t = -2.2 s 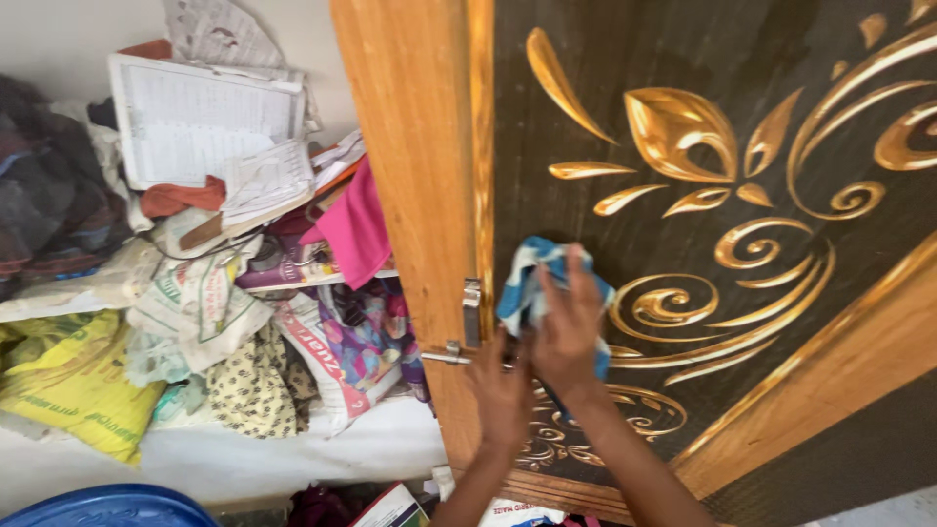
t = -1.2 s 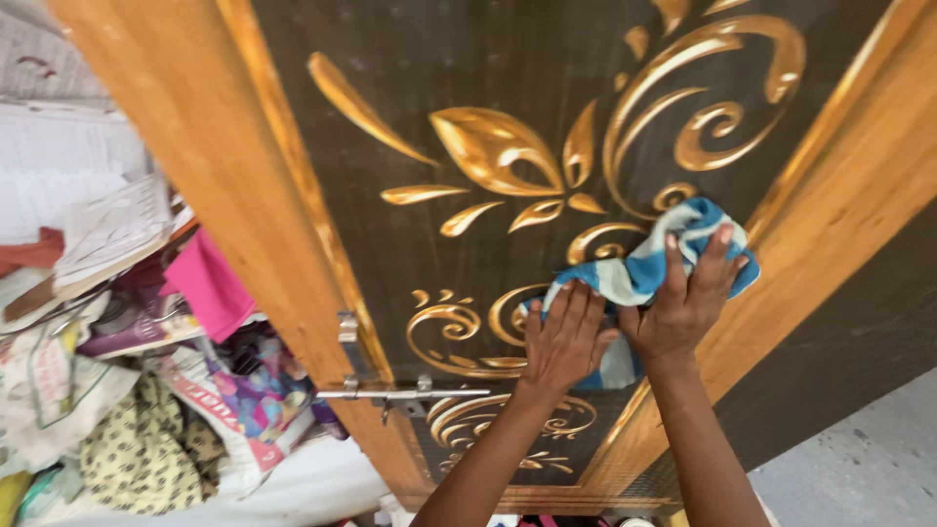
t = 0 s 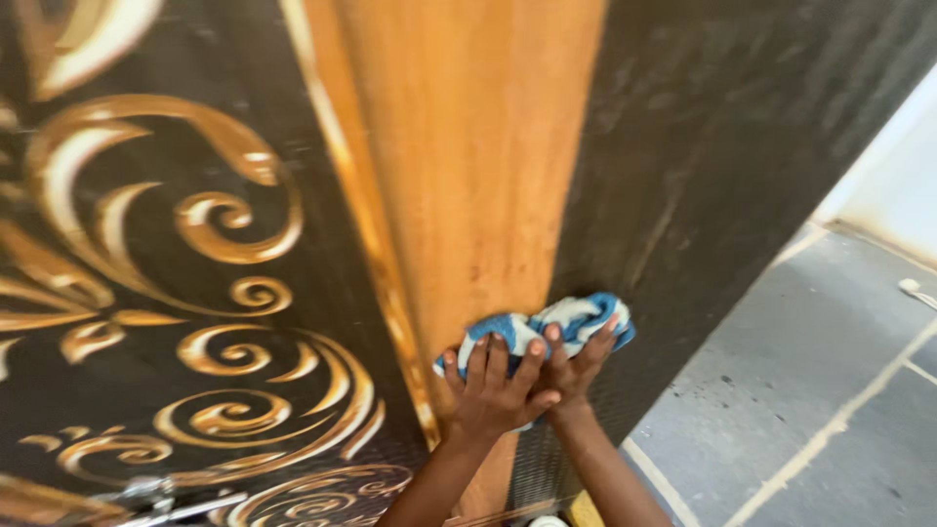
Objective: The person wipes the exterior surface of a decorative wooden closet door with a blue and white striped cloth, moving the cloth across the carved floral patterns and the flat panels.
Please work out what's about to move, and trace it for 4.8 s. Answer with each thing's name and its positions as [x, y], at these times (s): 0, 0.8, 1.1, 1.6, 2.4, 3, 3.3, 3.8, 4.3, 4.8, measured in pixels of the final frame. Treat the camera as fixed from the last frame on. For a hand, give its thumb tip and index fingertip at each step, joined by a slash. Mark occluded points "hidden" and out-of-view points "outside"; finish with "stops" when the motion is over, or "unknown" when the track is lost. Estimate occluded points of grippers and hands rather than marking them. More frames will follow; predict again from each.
blue and white striped cloth: [539, 334] [719, 287] [710, 302] [584, 350] [521, 231] [638, 202] [564, 182] [118, 193] outside [32, 241]
left hand: [554, 397]/[534, 343] [727, 338]/[734, 289] [694, 355]/[712, 309] [564, 393]/[578, 352] [534, 302]/[497, 223] [625, 291]/[617, 203] [569, 286]/[559, 191] [206, 301]/[78, 205] [81, 400]/outside [135, 323]/outside
right hand: [526, 342]/[546, 329] [645, 305]/[675, 283] [639, 309]/[676, 296] [547, 347]/[584, 334] [508, 247]/[537, 207] [626, 206]/[672, 170] [564, 190]/[607, 147] [105, 230]/[71, 137] outside [27, 274]/outside

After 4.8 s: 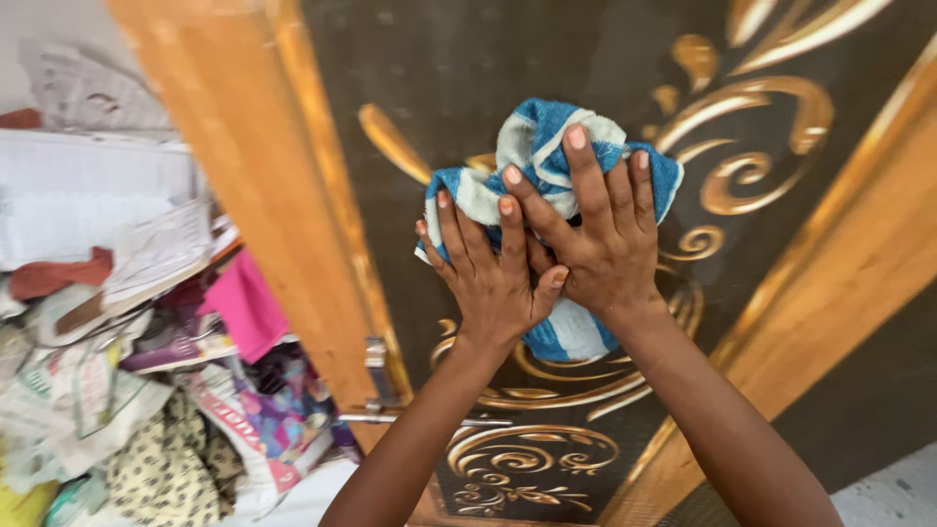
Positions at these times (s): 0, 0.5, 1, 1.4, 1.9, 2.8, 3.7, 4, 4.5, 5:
blue and white striped cloth: [549, 198] [828, 191] outside outside [921, 234] [459, 228] [382, 345] [394, 358] [431, 367] [402, 395]
left hand: [568, 270]/[510, 204] [822, 273]/[797, 189] outside outside [896, 307]/outside [464, 297]/[421, 218] [402, 405]/[343, 344] [405, 416]/[359, 362] [423, 423]/[412, 385] [402, 448]/[380, 408]
right hand: [521, 218]/[511, 172] [778, 217]/[806, 156] outside outside [879, 238]/outside [437, 249]/[453, 199] [364, 359]/[344, 333] [381, 369]/[368, 354] [442, 380]/[429, 364] [411, 412]/[394, 401]

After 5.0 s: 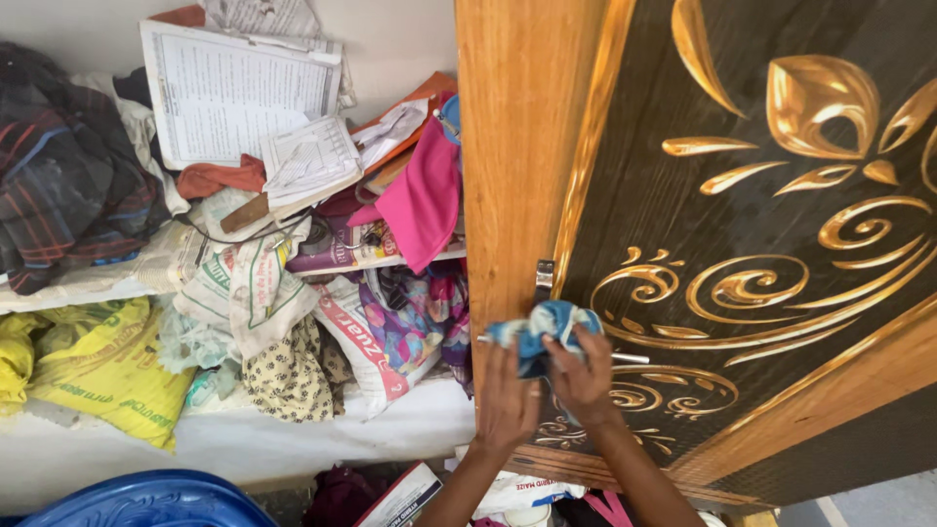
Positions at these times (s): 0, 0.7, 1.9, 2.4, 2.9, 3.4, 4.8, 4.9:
blue and white striped cloth: [543, 331] [522, 349] [664, 355] [682, 327] [778, 384] [749, 366] outside outside
left hand: [537, 382]/[519, 342] [542, 400]/[502, 352] [660, 396]/[638, 344] [700, 354]/[667, 311] [789, 422]/[761, 362] [749, 366]/[757, 338] outside outside
right hand: [553, 348]/[545, 334] [536, 381]/[526, 361] [680, 378]/[680, 358] [698, 343]/[719, 320] [792, 404]/[813, 393] [715, 379]/[771, 356] outside outside

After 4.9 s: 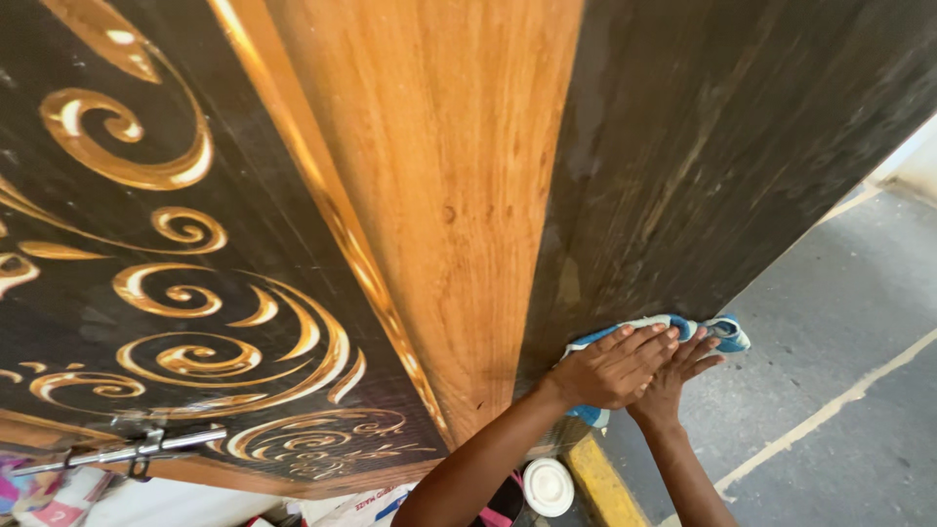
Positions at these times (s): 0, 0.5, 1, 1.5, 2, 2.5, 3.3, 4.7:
blue and white striped cloth: [662, 338] [573, 362] [475, 365] [365, 378] [301, 402] [261, 428] [147, 439] [404, 366]
left hand: [647, 374]/[669, 336] [538, 396]/[556, 364] [456, 412]/[454, 368] [332, 412]/[337, 380] [273, 442]/[263, 414] [242, 467]/[235, 440] [144, 493]/[112, 461] [382, 413]/[390, 383]
right hand: [619, 355]/[674, 329] [537, 392]/[578, 354] [459, 385]/[491, 353] [365, 394]/[357, 371] [301, 414]/[280, 400] [240, 439]/[215, 432] [121, 477]/[78, 460] [417, 362]/[411, 341]

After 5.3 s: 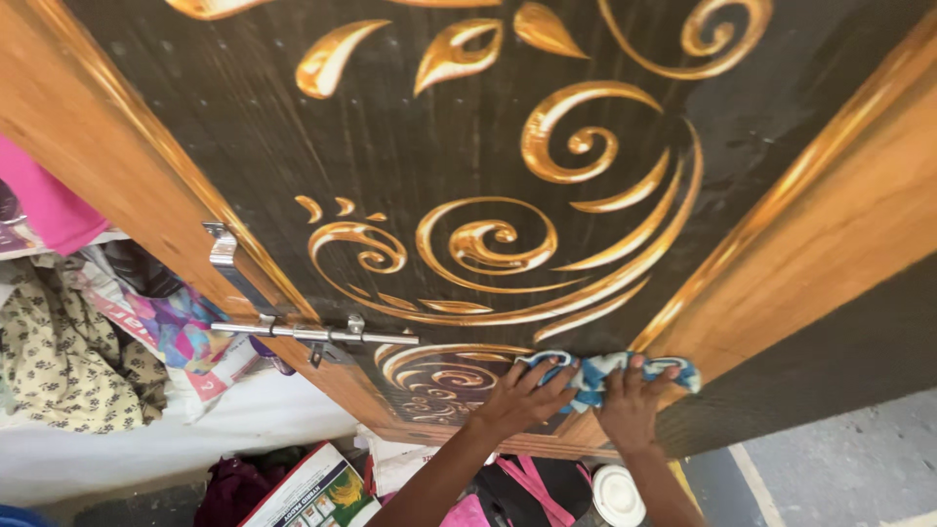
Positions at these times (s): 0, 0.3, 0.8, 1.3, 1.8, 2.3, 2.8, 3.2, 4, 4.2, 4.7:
blue and white striped cloth: [600, 376] [594, 407] [583, 307] [704, 308] [692, 368] [787, 310] [753, 328] [748, 347] [895, 348] [863, 368] [814, 381]
left hand: [560, 394]/[571, 383] [573, 415]/[592, 395] [535, 352]/[541, 316] [690, 359]/[693, 317] [671, 401]/[679, 374] [757, 356]/[785, 313] [715, 365]/[741, 328] [713, 377]/[738, 349] [812, 370]/[863, 348] [801, 388]/[839, 367] [750, 397]/[789, 383]
right hand: [605, 382]/[617, 364] [608, 423]/[620, 383] [558, 324]/[552, 308] [689, 325]/[695, 311] [678, 378]/[679, 362] [730, 349]/[786, 306] [708, 363]/[769, 318] [721, 390]/[763, 352] [841, 387]/[913, 344] [811, 399]/[871, 363] [775, 404]/[817, 376]

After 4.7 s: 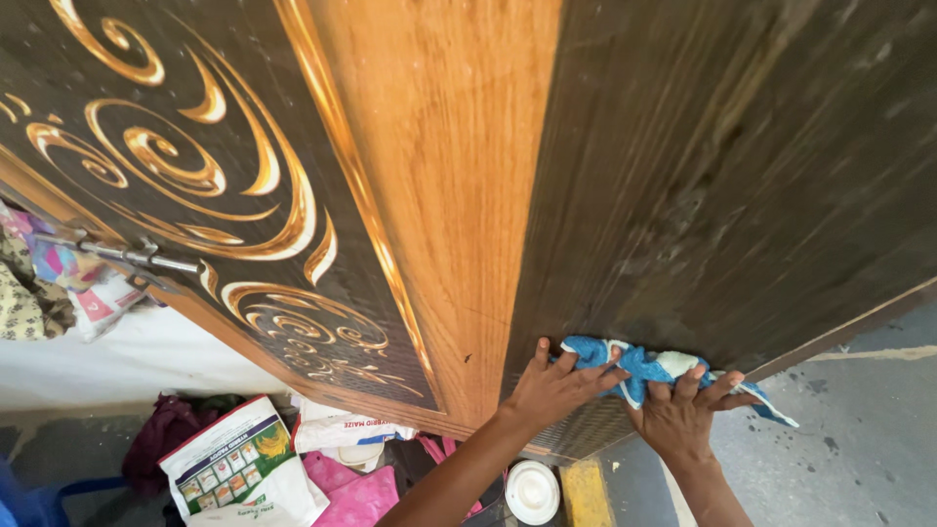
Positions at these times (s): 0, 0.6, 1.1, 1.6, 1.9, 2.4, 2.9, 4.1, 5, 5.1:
blue and white striped cloth: [654, 369] [639, 389] [538, 344] [487, 304] [487, 313] [463, 320] [371, 312] [199, 293] [297, 325] [312, 326]
left hand: [593, 379]/[623, 366] [583, 389]/[615, 385] [500, 359]/[492, 324] [437, 331]/[431, 284] [444, 333]/[435, 300] [403, 320]/[409, 304] [308, 311]/[317, 293] [163, 320]/[141, 265] [274, 338]/[261, 311] [289, 342]/[277, 312]
right hand: [622, 390]/[653, 362] [627, 406]/[636, 382] [537, 368]/[542, 343] [489, 322]/[490, 290] [490, 334]/[491, 301] [472, 349]/[485, 312] [384, 330]/[387, 306] [231, 308]/[230, 290] [319, 347]/[311, 324] [334, 350]/[329, 326]

